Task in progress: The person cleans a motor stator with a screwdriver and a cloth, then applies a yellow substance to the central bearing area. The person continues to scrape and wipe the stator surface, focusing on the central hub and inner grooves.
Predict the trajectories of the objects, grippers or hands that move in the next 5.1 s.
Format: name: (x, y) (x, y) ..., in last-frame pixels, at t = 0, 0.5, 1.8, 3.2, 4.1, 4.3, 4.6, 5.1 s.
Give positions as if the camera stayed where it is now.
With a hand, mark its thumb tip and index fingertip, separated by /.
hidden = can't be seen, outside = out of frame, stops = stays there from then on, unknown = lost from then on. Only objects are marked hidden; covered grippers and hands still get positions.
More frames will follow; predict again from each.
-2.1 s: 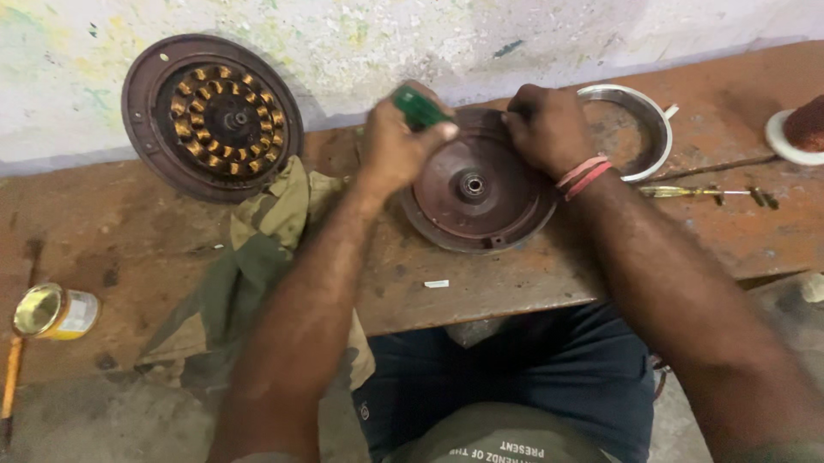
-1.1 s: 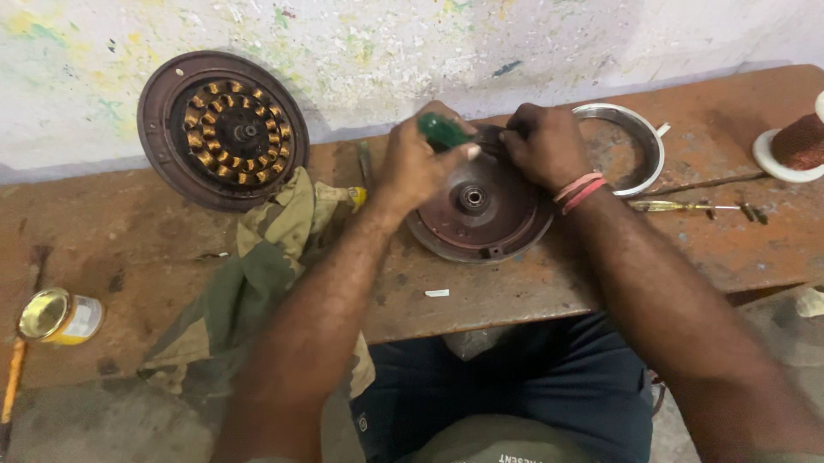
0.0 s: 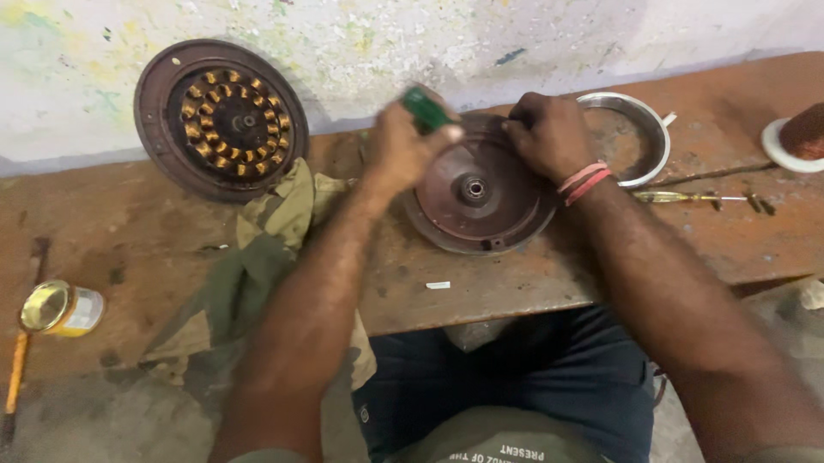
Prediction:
green-handled screwdriver: (435, 118) (400, 108) (417, 110) (413, 114) (430, 114) (447, 126) (422, 116) (444, 118)
left hand: (461, 131)/(451, 119) (427, 116)/(416, 105) (440, 117)/(434, 113) (448, 124)/(440, 114) (456, 124)/(445, 116) (463, 132)/(452, 122) (450, 127)/(440, 118) (466, 128)/(456, 114)
right hand: (508, 125)/(517, 120) (513, 157)/(530, 133) (502, 146)/(512, 125) (508, 130)/(510, 121) (505, 131)/(510, 123) (505, 132)/(509, 122) (505, 131)/(509, 120) (500, 124)/(506, 106)

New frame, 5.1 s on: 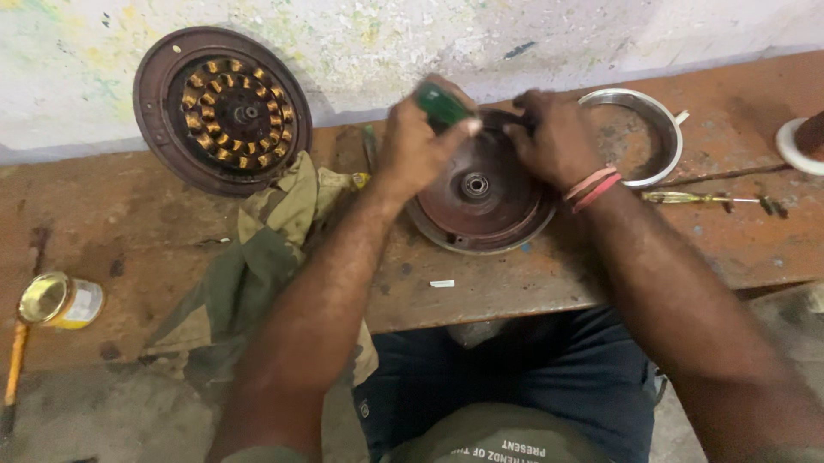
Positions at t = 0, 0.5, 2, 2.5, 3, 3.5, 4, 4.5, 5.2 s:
green-handled screwdriver: (453, 114) (509, 153) (541, 126) (542, 107) (505, 126) (538, 102) (554, 98) (538, 112) (550, 99)
left hand: (476, 126)/(466, 112) (511, 163)/(507, 119) (411, 112)/(406, 87) (437, 129)/(434, 121) (438, 130)/(431, 124) (437, 129)/(432, 123) (419, 154)/(410, 151) (439, 109)/(430, 83) (422, 135)/(427, 124)
right hand: (511, 121)/(518, 104) (491, 156)/(496, 124) (522, 147)/(523, 124) (516, 131)/(531, 108) (504, 138)/(517, 113) (514, 124)/(528, 102) (551, 100)/(563, 90) (531, 124)/(537, 104) (528, 105)/(534, 100)

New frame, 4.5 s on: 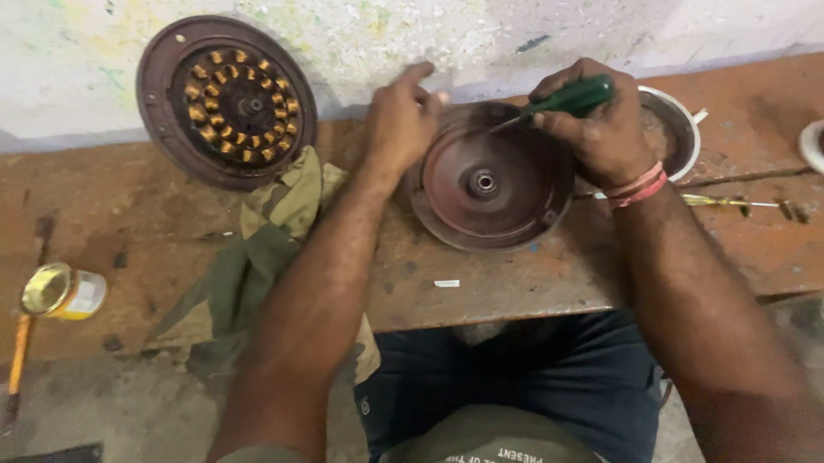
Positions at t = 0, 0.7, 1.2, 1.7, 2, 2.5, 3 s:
green-handled screwdriver: (547, 107) (559, 94) (566, 82) (575, 78) (560, 94) (559, 92) (525, 101)
left hand: (444, 102)/(435, 74) (425, 128)/(430, 117) (456, 105)/(460, 91) (376, 66)/(369, 80) (391, 88)/(358, 32) (442, 151)/(441, 112) (440, 149)/(441, 109)
right hand: (539, 119)/(546, 98) (537, 99)/(543, 94) (576, 86)/(588, 65) (572, 80)/(590, 67) (547, 95)/(566, 80) (548, 98)/(557, 82) (519, 107)/(530, 95)

